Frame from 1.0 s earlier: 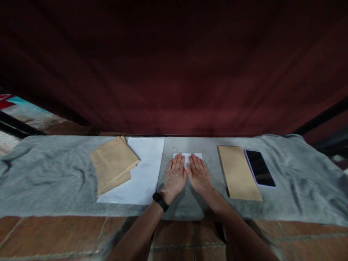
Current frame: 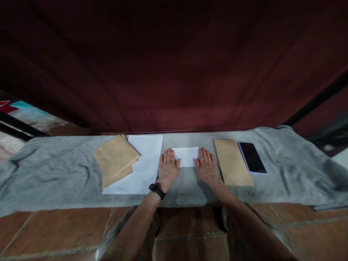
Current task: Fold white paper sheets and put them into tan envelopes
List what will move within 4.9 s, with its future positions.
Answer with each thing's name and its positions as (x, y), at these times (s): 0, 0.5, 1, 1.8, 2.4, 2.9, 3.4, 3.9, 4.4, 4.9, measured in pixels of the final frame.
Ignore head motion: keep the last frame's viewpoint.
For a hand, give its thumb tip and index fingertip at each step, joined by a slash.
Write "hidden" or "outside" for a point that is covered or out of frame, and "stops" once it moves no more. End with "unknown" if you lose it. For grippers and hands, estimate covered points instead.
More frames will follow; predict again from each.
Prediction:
left hand: (178, 160)/(172, 151) (190, 170)/(187, 159) (186, 163)/(188, 151) (182, 158)/(176, 149) (180, 159)/(175, 150) (188, 169)/(190, 157) (186, 165)/(182, 154) (183, 164)/(178, 153) (184, 162)/(181, 152) (186, 160)/(185, 150)
right hand: (196, 160)/(200, 150) (197, 159)/(201, 150) (188, 161)/(189, 153) (193, 160)/(196, 150) (197, 158)/(200, 149) (187, 164)/(187, 155) (191, 164)/(193, 153) (195, 163)/(197, 152) (196, 160)/(197, 150) (190, 159)/(190, 151)

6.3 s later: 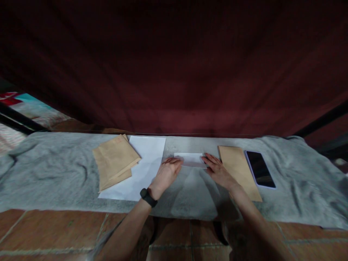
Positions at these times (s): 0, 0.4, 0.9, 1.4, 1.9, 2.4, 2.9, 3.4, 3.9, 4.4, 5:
left hand: (180, 167)/(185, 164) (179, 156)/(176, 153) (177, 168)/(178, 154) (177, 168)/(180, 158) (192, 172)/(190, 160) (186, 171)/(188, 159) (185, 169)/(180, 157) (186, 170)/(179, 157) (186, 170)/(179, 158) (184, 173)/(177, 161) (191, 176)/(185, 166)
right hand: (206, 167)/(201, 159) (200, 164)/(202, 172) (204, 166)/(204, 167) (205, 167)/(205, 165) (200, 165)/(198, 161) (190, 171)/(191, 159) (194, 169)/(197, 158) (198, 170)/(202, 158) (192, 175)/(194, 163) (194, 177)/(200, 165) (197, 177)/(201, 165)

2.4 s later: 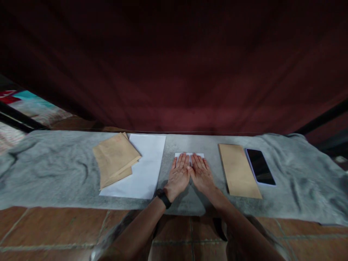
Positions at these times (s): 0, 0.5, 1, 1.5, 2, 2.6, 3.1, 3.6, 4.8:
left hand: (187, 169)/(189, 157) (185, 167)/(180, 155) (186, 168)/(179, 155) (186, 168)/(179, 156) (184, 171)/(178, 159) (191, 174)/(185, 163) (198, 163)/(192, 156) (195, 165)/(190, 157) (190, 165)/(184, 155)
right hand: (190, 168)/(191, 157) (194, 167)/(198, 156) (199, 168)/(202, 156) (193, 173)/(194, 161) (195, 175)/(200, 163) (197, 174)/(201, 163) (201, 168)/(200, 161) (199, 168)/(197, 158) (197, 166)/(202, 156)

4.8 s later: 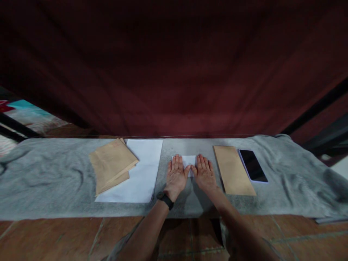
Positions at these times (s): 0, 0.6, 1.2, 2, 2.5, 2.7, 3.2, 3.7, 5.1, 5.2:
left hand: (187, 168)/(180, 158) (183, 168)/(177, 158) (187, 172)/(182, 161) (186, 168)/(181, 158) (186, 170)/(188, 159) (185, 169)/(186, 158) (187, 168)/(180, 158) (186, 169)/(179, 158) (181, 170)/(176, 159) (180, 170)/(175, 159)
right hand: (194, 168)/(198, 158) (197, 169)/(201, 159) (194, 173)/(197, 161) (196, 172)/(200, 160) (190, 169)/(188, 160) (192, 169)/(191, 159) (195, 170)/(198, 158) (196, 171)/(200, 159) stops

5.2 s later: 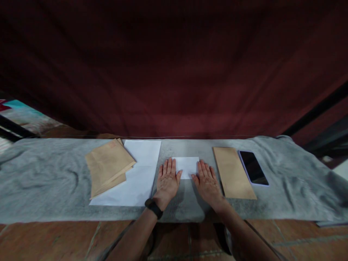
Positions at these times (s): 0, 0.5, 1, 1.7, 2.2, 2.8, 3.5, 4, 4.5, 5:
left hand: (179, 172)/(174, 161) (178, 166)/(178, 157) (177, 161)/(180, 160) (176, 179)/(178, 182) (180, 182)/(186, 183) (185, 177)/(186, 167) (186, 175)/(182, 162) (190, 185)/(185, 166) (194, 182)/(193, 169) (197, 186)/(198, 172)
right hand: (194, 176)/(198, 163) (195, 175)/(199, 164) (197, 174)/(199, 162) (205, 167)/(198, 164) (195, 174)/(187, 169) (190, 174)/(187, 166) (191, 175)/(194, 163) (196, 179)/(200, 165) (200, 178)/(200, 166) (192, 180)/(190, 167)

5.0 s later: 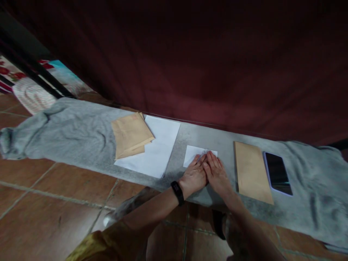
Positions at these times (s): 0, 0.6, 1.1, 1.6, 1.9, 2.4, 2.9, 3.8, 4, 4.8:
left hand: (209, 174)/(213, 161) (211, 174)/(211, 160) (203, 163)/(201, 151) (202, 160)/(197, 146) (202, 160)/(198, 145) (216, 171)/(218, 162) (219, 168)/(219, 158) (221, 185)/(221, 168) (223, 194)/(221, 171) (203, 164)/(203, 152)
right hand: (206, 167)/(206, 155) (211, 168)/(208, 157) (209, 167)/(214, 155) (209, 171)/(218, 158) (209, 174)/(217, 161) (205, 181)/(205, 170) (206, 187)/(205, 174) (215, 160)/(210, 155) (213, 162)/(208, 155) (207, 162)/(204, 152)

